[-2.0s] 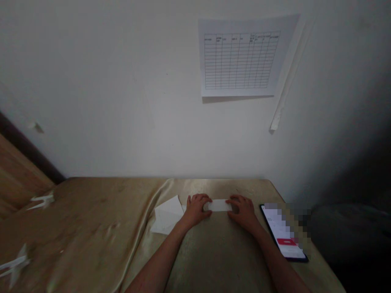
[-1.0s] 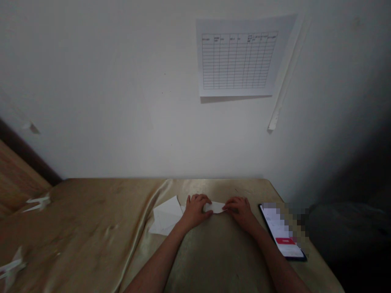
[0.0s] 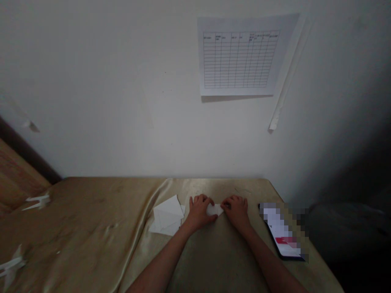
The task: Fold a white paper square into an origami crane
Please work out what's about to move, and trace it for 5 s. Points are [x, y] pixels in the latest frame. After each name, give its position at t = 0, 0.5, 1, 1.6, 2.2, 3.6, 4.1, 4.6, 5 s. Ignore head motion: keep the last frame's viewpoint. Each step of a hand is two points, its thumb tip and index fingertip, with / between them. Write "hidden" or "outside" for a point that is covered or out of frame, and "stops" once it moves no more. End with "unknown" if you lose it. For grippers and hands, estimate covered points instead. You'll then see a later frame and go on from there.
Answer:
right hand: [223, 205]/[223, 205] [223, 205]/[223, 206] [223, 205]/[224, 205] [223, 205]/[224, 204] [223, 205]/[224, 203] [232, 204]/[227, 199] [229, 205]/[225, 202] [226, 209]/[224, 203] [223, 213]/[223, 203]

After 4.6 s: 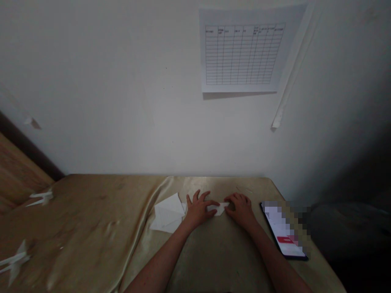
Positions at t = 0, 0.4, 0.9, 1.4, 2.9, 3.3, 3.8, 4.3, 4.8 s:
right hand: [227, 207]/[225, 202] [224, 212]/[224, 202] [222, 214]/[223, 202] [224, 209]/[221, 202] [225, 205]/[223, 206] stops

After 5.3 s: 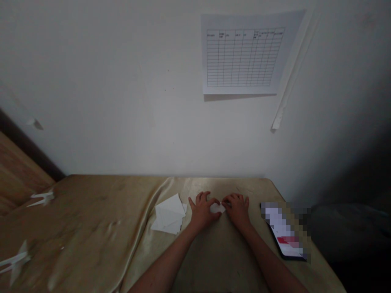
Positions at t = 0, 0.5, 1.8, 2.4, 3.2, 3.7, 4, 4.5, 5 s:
right hand: [225, 203]/[223, 203] [226, 208]/[223, 203] [232, 205]/[230, 202] [231, 205]/[231, 202] [231, 203]/[232, 202] [235, 202]/[233, 202] [233, 204]/[232, 202] [226, 211]/[229, 202] [223, 214]/[229, 203]

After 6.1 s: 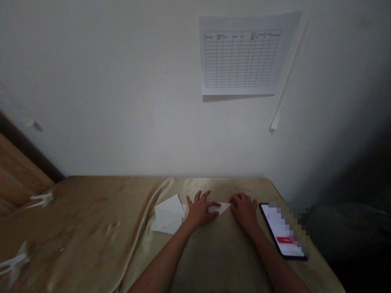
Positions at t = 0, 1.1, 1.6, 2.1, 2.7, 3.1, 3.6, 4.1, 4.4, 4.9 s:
left hand: [217, 216]/[219, 206] [219, 214]/[218, 207] [215, 205]/[215, 204] [213, 205]/[211, 205] [212, 206]/[209, 207] [211, 209]/[216, 200] [213, 213]/[215, 205] [212, 210]/[215, 203] stops
right hand: [234, 204]/[231, 201] [228, 211]/[223, 205] [227, 204]/[225, 204] [226, 205]/[225, 206] [228, 204]/[226, 205] [228, 205]/[225, 203] [225, 208]/[225, 202] [224, 209]/[222, 198] [225, 207]/[224, 198] [227, 206]/[225, 199]

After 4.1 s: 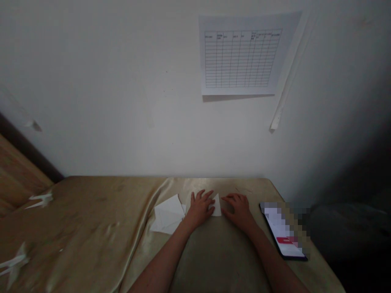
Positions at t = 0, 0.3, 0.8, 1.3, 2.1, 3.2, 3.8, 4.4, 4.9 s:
right hand: [224, 209]/[222, 199] [225, 207]/[224, 198] [227, 206]/[225, 199] [221, 215]/[219, 208] [226, 206]/[224, 206] stops

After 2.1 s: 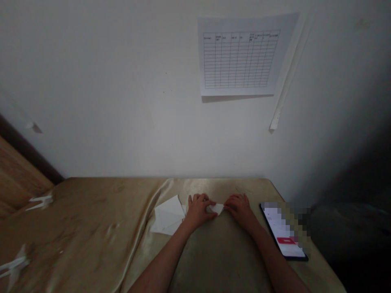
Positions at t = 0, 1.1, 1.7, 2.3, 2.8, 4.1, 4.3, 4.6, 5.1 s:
right hand: [226, 207]/[224, 206] [223, 204]/[222, 205] [223, 204]/[222, 205] [224, 203]/[222, 205] [224, 204]/[222, 205] [222, 209]/[221, 203] [221, 211]/[221, 203] [226, 206]/[224, 201] [229, 204]/[227, 199]

